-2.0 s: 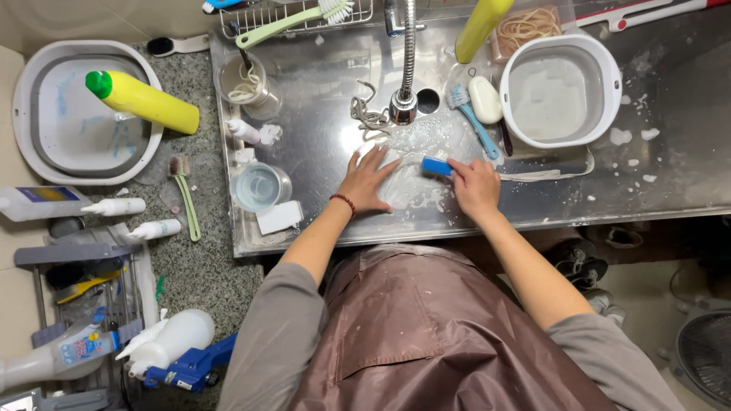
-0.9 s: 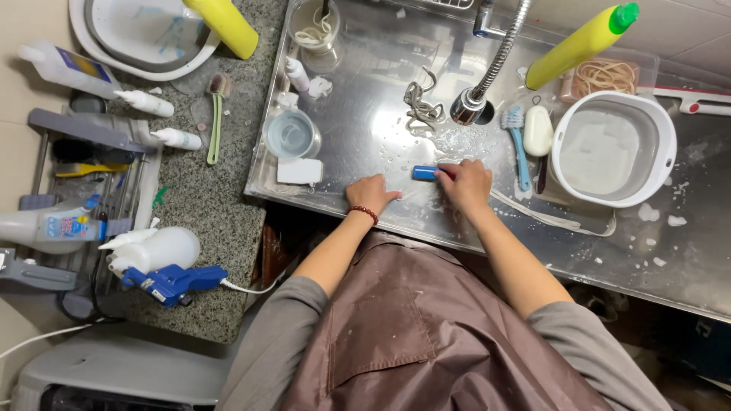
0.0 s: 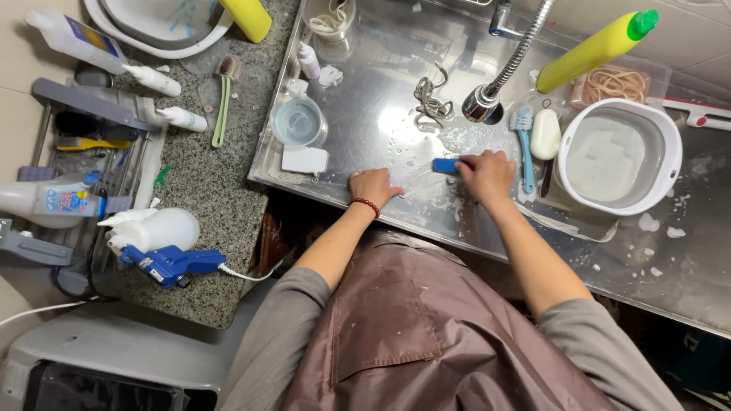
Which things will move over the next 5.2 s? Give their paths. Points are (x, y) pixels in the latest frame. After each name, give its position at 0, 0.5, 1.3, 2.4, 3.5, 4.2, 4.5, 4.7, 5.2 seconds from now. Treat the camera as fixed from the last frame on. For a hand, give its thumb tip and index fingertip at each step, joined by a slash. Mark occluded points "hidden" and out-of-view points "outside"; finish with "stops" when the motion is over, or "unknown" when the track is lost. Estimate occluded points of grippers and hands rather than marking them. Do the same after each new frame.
blue and red scrub brush: (452, 167) (421, 184) (435, 192) (444, 190) (432, 198) (475, 190) (457, 203) (460, 206) (434, 202)
long white shoelace: (514, 205) (486, 193) (491, 189) (497, 200) (499, 198) (529, 215) (503, 200) (503, 202) (494, 200)
left hand: (403, 195)/(385, 188) (403, 195)/(392, 186) (399, 212)/(432, 181) (392, 213)/(432, 172) (401, 203)/(402, 197) (398, 200)/(406, 194) (403, 205)/(436, 191) (406, 205)/(438, 193) (388, 207)/(439, 195)
right hand: (456, 166)/(462, 160) (424, 186)/(429, 180) (435, 195)/(446, 193) (440, 194)/(451, 191) (436, 199)/(449, 198) (475, 194)/(485, 194) (459, 207)/(469, 208) (459, 209)/(469, 212) (436, 210)/(435, 200)

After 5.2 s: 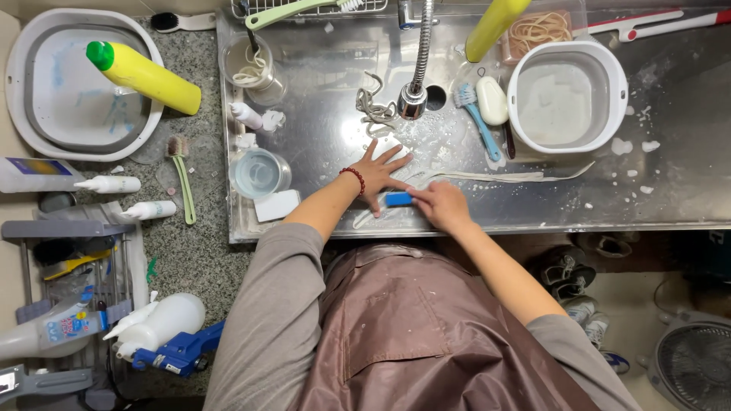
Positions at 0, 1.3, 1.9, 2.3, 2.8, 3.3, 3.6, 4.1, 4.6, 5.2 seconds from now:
blue and red scrub brush: (408, 199) (423, 199) (411, 214) (399, 210) (393, 213) (393, 212) (397, 211) (434, 182) (426, 169) (396, 173)
long white shoelace: (463, 176) (437, 182) (438, 188) (443, 189) (443, 188) (450, 196) (452, 197) (402, 192) (410, 191) (377, 204)
left hand: (368, 219)/(411, 189) (354, 219)/(413, 198) (357, 228)/(411, 196) (359, 229)/(414, 193) (362, 229)/(413, 190) (361, 229)/(411, 187) (360, 230)/(412, 188) (372, 211)/(366, 180) (365, 206)/(365, 204) (363, 209)/(371, 204)
right hand: (412, 206)/(408, 196) (431, 200)/(428, 191) (420, 217)/(415, 207) (414, 208)/(411, 200) (407, 214)/(403, 207) (404, 210)/(400, 203) (406, 212)/(400, 204) (439, 186)/(439, 179) (430, 175)/(428, 167) (391, 198)/(386, 196)

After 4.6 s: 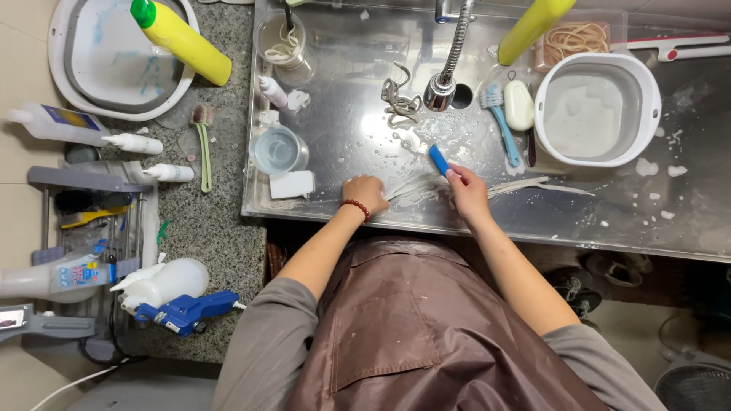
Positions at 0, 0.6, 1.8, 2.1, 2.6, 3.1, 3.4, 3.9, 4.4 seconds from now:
blue and red scrub brush: (443, 167) (412, 167) (404, 177) (410, 173) (421, 171) (410, 186) (427, 192) (436, 140) (440, 147)
long white shoelace: (425, 187) (390, 196) (441, 182) (384, 166) (389, 165) (387, 160) (389, 161) (393, 178) (389, 167)
left hand: (378, 197)/(378, 195) (376, 199)/(384, 195) (382, 154)/(383, 170) (373, 151)/(380, 157) (369, 148)/(372, 161) (372, 142)/(383, 148) (369, 140)/(373, 156) (384, 156)/(377, 173) (371, 146)/(378, 155)
right hand: (447, 173)/(446, 165) (404, 191)/(400, 189) (412, 186)/(413, 168) (415, 180)/(417, 162) (425, 179)/(428, 161) (411, 191)/(414, 173) (426, 198)/(429, 179) (415, 167)/(416, 160) (414, 173)/(417, 167)

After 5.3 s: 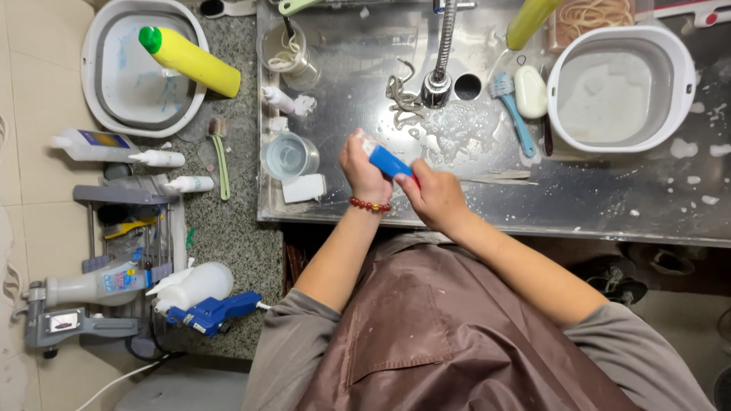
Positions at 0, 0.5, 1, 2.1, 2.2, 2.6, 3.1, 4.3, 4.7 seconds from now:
blue and red scrub brush: (399, 169) (406, 152) (436, 175) (450, 141) (456, 142) (451, 151) (423, 156) (434, 175) (452, 150)
long white shoelace: (368, 145) (481, 175) (395, 153) (417, 168) (416, 164) (409, 166) (398, 136) (383, 142) (404, 144)
left hand: (360, 133)/(368, 145) (380, 141)/(392, 144) (370, 128)/(376, 141) (398, 163)/(418, 176) (397, 147)/(421, 152) (392, 141)/(410, 131) (392, 129)/(409, 121) (358, 115)/(376, 111) (376, 113)/(396, 98)
right hand: (400, 175)/(415, 177) (410, 166)/(422, 173) (436, 185)/(445, 193) (422, 163)/(420, 161) (425, 166)/(421, 158) (423, 178)/(419, 176) (422, 163)/(437, 169) (430, 186)/(446, 193) (427, 171)/(424, 170)

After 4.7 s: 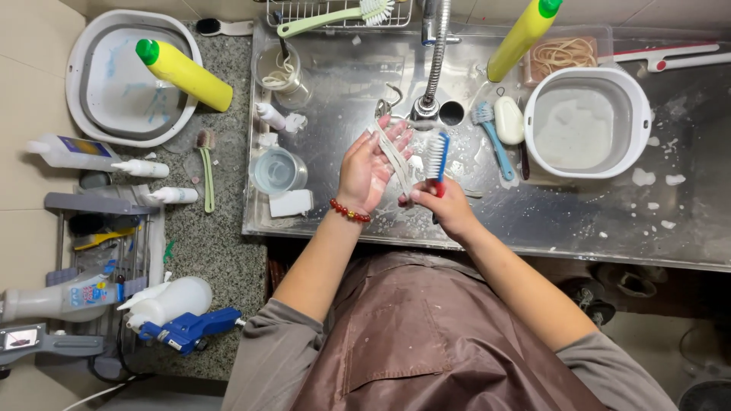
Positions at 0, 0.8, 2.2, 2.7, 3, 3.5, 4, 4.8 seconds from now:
blue and red scrub brush: (440, 168) (453, 183) (413, 168) (421, 195) (421, 196) (443, 169) (447, 163) (441, 168)
long white shoelace: (395, 160) (400, 179) (397, 175) (397, 171) (394, 171) (398, 171) (403, 174) (406, 178)
left hand: (369, 130)/(388, 117) (373, 151)/(420, 140) (385, 152)/(408, 140) (385, 143)/(404, 128) (379, 143)/(394, 125) (371, 143)/(384, 125) (381, 151)/(406, 137) (368, 159)/(428, 157)
right hand: (417, 187)/(413, 186) (412, 201)/(416, 198) (417, 180)/(430, 187) (423, 196)/(434, 201) (423, 199)/(435, 202) (443, 175)/(436, 188) (418, 185)/(426, 177) (411, 192)/(416, 174)

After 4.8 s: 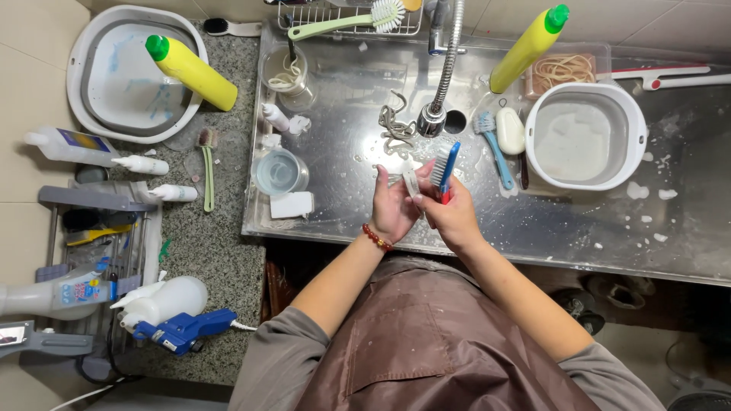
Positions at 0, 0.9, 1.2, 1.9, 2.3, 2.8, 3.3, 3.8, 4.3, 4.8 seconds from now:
blue and red scrub brush: (447, 174) (413, 164) (406, 165) (412, 172) (406, 169) (413, 185) (411, 184) (403, 177) (433, 159) (431, 175)
long white shoelace: (411, 183) (399, 165) (391, 161) (391, 161) (390, 157) (390, 168) (391, 167) (391, 162) (389, 165) (388, 168)
left hand: (374, 162)/(434, 162) (393, 142)/(410, 122) (376, 140)/(392, 117) (375, 139)/(391, 116) (378, 142)/(393, 115) (367, 141)/(378, 116) (372, 142)/(383, 117) (378, 143)/(391, 120) (367, 137)/(386, 117) (363, 124)/(380, 99)
right hand: (416, 196)/(421, 178) (413, 187)/(420, 152) (407, 186)/(410, 158) (414, 188)/(418, 157) (407, 188)/(410, 158) (412, 201)/(416, 173) (413, 197)/(415, 171) (407, 200)/(408, 172) (419, 174)/(416, 166) (406, 205)/(414, 188)

